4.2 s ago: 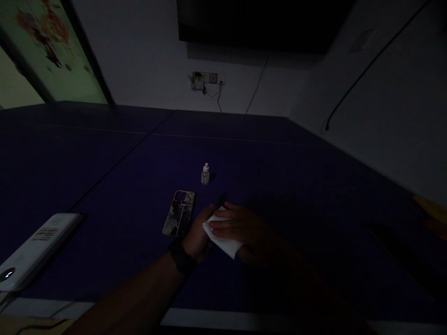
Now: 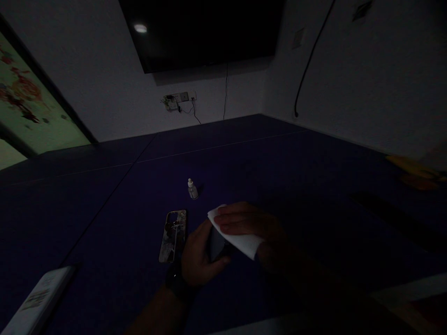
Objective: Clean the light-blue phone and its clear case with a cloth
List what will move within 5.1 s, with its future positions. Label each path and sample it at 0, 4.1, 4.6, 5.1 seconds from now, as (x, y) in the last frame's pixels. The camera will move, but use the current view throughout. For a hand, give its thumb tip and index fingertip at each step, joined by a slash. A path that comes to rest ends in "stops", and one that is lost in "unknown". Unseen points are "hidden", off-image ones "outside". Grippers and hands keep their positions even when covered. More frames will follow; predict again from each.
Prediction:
light-blue phone: (219, 241) hidden (211, 252) (205, 215)
white cloth: (235, 234) (215, 213) (211, 228) (205, 244)
right hand: (255, 243)/(221, 222) (224, 229)/(204, 210) (223, 243)/(196, 228) (218, 258)/(189, 246)

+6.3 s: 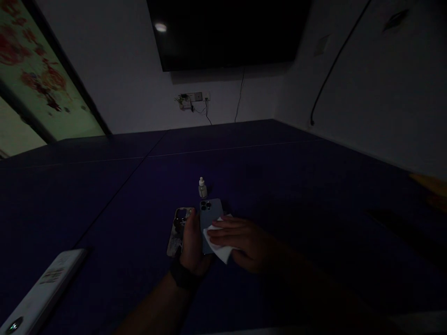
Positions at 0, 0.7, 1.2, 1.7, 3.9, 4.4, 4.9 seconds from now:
light-blue phone: (212, 224) (210, 223) (213, 218) hidden hidden (226, 241) (227, 238)
white cloth: (219, 240) (217, 248) (214, 242) (219, 236) (224, 213) (222, 217) (229, 218)
left hand: (201, 207)/(216, 208) (196, 205)/(212, 207) (189, 209)/(210, 209) unknown
right hand: (230, 251)/(207, 242) (229, 253)/(208, 251) (217, 260)/(200, 240) (217, 268)/(203, 235) (225, 232)/(213, 207) (224, 236)/(212, 211) (231, 229)/(214, 213)

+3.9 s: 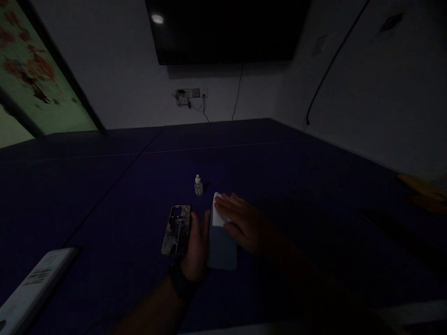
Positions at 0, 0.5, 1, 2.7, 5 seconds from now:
light-blue phone: hidden (221, 239) (222, 236) (215, 231) (217, 231)
white cloth: (220, 211) (218, 215) (225, 216) (211, 225) (221, 222)
right hand: (221, 230)/(208, 205) (219, 234)/(207, 209) (226, 227)/(210, 211) (213, 254)/(199, 222) (218, 237)/(205, 223)

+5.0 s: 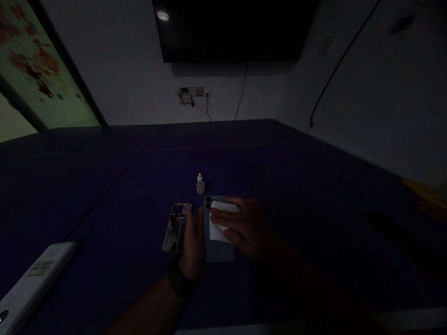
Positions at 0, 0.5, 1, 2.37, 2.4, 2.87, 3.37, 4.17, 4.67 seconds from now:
light-blue phone: (219, 230) (215, 227) hidden (213, 226) (212, 226) (214, 226) (212, 220) stops
white cloth: (223, 221) (232, 223) (227, 222) (224, 233) (227, 233) (230, 230) (217, 248) (218, 246) (218, 244)
right hand: (220, 236)/(207, 221) (231, 221)/(217, 217) (229, 227)/(214, 216) (225, 233)/(209, 225) (226, 231)/(211, 225) (227, 229)/(212, 226) (218, 259)/(201, 246) (217, 251)/(202, 244) (217, 254)/(202, 242)

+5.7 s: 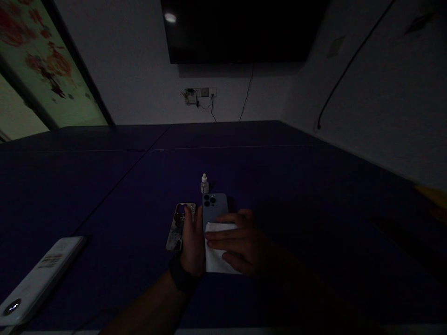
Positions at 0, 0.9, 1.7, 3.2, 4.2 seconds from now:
white cloth: (222, 248) (229, 235) (226, 231) (223, 249) (228, 253)
right hand: (221, 254)/(205, 245) (230, 240)/(214, 231) (228, 234)/(213, 221) (221, 261)/(206, 243) (228, 253)/(211, 247)

